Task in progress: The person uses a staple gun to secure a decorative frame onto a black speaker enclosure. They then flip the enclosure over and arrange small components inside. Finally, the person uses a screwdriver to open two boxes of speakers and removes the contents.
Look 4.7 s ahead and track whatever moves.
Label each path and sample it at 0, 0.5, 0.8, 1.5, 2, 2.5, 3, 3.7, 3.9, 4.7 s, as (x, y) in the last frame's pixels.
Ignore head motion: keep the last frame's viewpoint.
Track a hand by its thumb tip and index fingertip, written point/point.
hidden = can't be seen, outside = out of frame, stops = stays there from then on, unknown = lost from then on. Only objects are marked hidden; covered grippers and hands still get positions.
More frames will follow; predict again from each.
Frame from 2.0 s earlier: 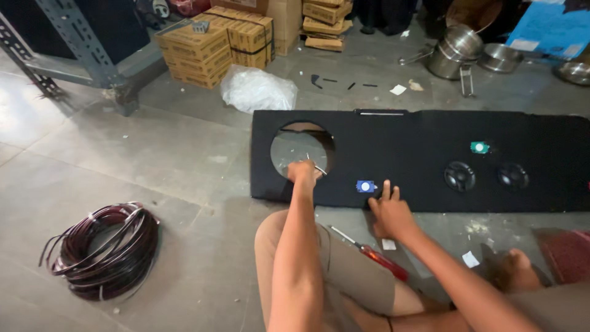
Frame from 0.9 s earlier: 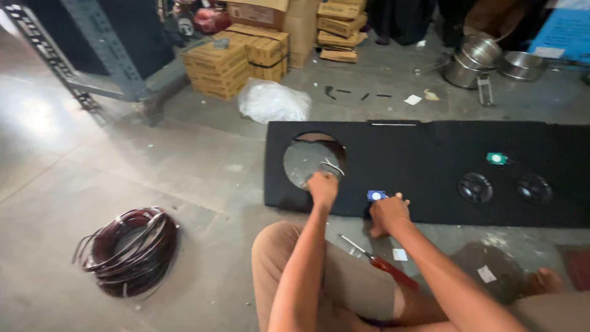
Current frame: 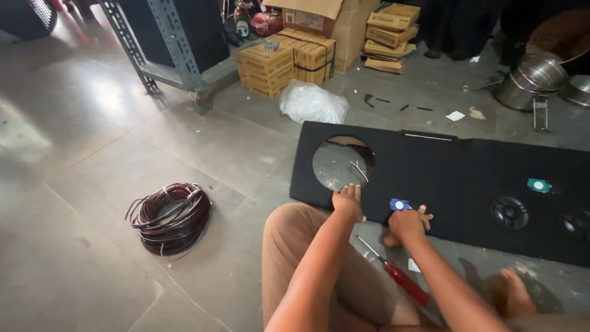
black speaker panel: (452, 192) (452, 189) (448, 188) (443, 193) (440, 189) (441, 194) (454, 189) (479, 186) (478, 184) (448, 180)
left hand: (366, 221)/(359, 184) (362, 222)/(359, 187) (363, 216)/(360, 191) (377, 237)/(382, 199) (379, 231)/(384, 188) (370, 208)/(362, 206) (369, 205)/(364, 203) (375, 206)/(369, 201) (373, 201)/(364, 200) (329, 188)/(317, 161)
right hand: (393, 242)/(406, 228) (395, 239)/(409, 219) (398, 226)/(420, 211) (406, 207)/(425, 195) (407, 210)/(426, 194) (405, 219)/(415, 200) (403, 224)/(412, 207) (400, 228)/(411, 209) (400, 225)/(410, 209) (372, 214)/(368, 197)

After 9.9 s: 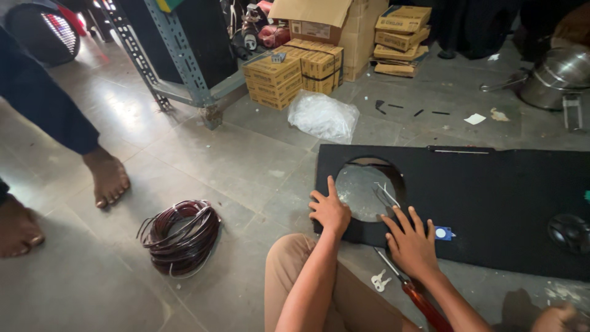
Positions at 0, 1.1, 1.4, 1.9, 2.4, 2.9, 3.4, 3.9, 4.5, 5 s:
short speaker lead wire: (386, 194) (386, 194) (386, 194) (386, 194) (386, 194) (386, 194) (386, 194) (390, 201) (400, 204) (396, 201)
left hand: (340, 204)/(328, 175) (61, 159)/(19, 153) outside outside outside outside (178, 97)/(166, 60) (383, 202)/(374, 191) (395, 199)/(388, 199) (383, 189)/(383, 198)
right hand: (387, 234)/(381, 214) (380, 246)/(380, 227) (381, 243)/(380, 225) (381, 244)/(380, 224) (380, 244)/(380, 224) (385, 244)/(384, 225) (382, 235)/(385, 212) (432, 230)/(443, 217) (435, 232)/(447, 220) (430, 235)/(445, 220)

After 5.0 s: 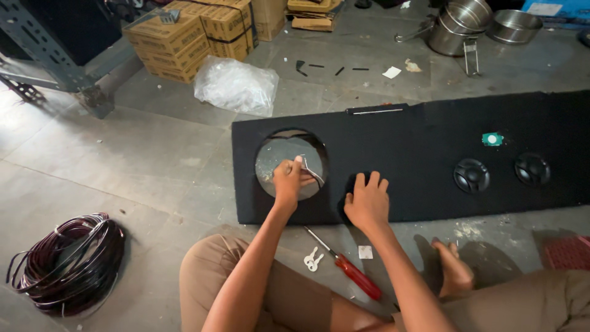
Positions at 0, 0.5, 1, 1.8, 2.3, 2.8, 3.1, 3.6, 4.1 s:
orange and white speaker box: hidden hidden hidden hidden outside (303, 112) (449, 136) (420, 161) (431, 195)
orange and white speaker box: hidden hidden hidden hidden outside (397, 259) (507, 276) (411, 261) (410, 275)
left hand: (301, 159)/(303, 168) (301, 166)/(305, 167) (223, 155)/(248, 148) outside outside (247, 215)/(257, 178) (380, 222)/(361, 179) (382, 250)/(358, 197) (373, 262)/(360, 226)
right hand: (349, 197)/(360, 180) (348, 198)/(360, 181) (278, 199)/(288, 169) outside/(13, 131) (135, 54)/(114, 51) (472, 133)/(433, 114) outside/(553, 134) (517, 166)/(489, 160) (490, 157)/(473, 159)

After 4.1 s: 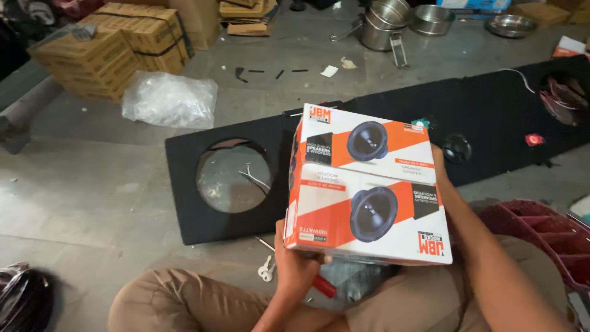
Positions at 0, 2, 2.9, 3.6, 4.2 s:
red-handled screwdriver: (318, 281) hidden (370, 185) (417, 167) (442, 164)
orange and white speaker box: (367, 183) (359, 205) (368, 187) (360, 196) (364, 196)
left hand: (323, 256)/(305, 223) (317, 162)/(320, 160) (320, 166)/(311, 163) (338, 209)/(305, 199) (337, 203)/(306, 206)
right hand: (412, 141)/(399, 145) (350, 198)/(364, 154) (386, 160)/(401, 151) (409, 148)/(412, 146) (409, 150)/(407, 153)

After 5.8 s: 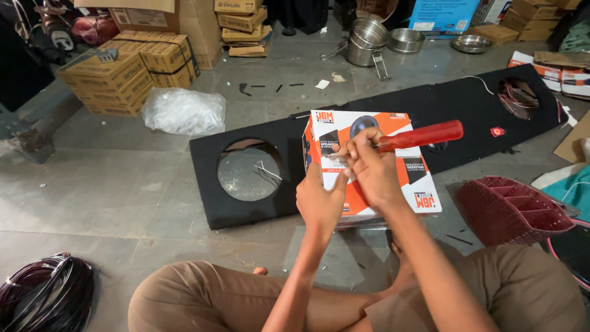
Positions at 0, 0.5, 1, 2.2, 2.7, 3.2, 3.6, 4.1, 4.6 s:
red-handled screwdriver: (398, 140) (394, 125) (400, 129) (492, 145) (470, 138) (491, 154) (488, 149) (491, 151) (475, 154)
left hand: (346, 169)/(326, 181) (338, 171)/(322, 180) (337, 170)/(321, 183) (337, 172)/(323, 184) (336, 171)/(321, 187) stops
right hand: (361, 134)/(361, 143) (372, 107)/(366, 143) (371, 113)/(362, 145) (468, 124)/(452, 153) (462, 134)/(451, 154) (483, 132)/(463, 143) (479, 135)/(459, 142) (486, 135)/(459, 145) (474, 137)/(451, 147)

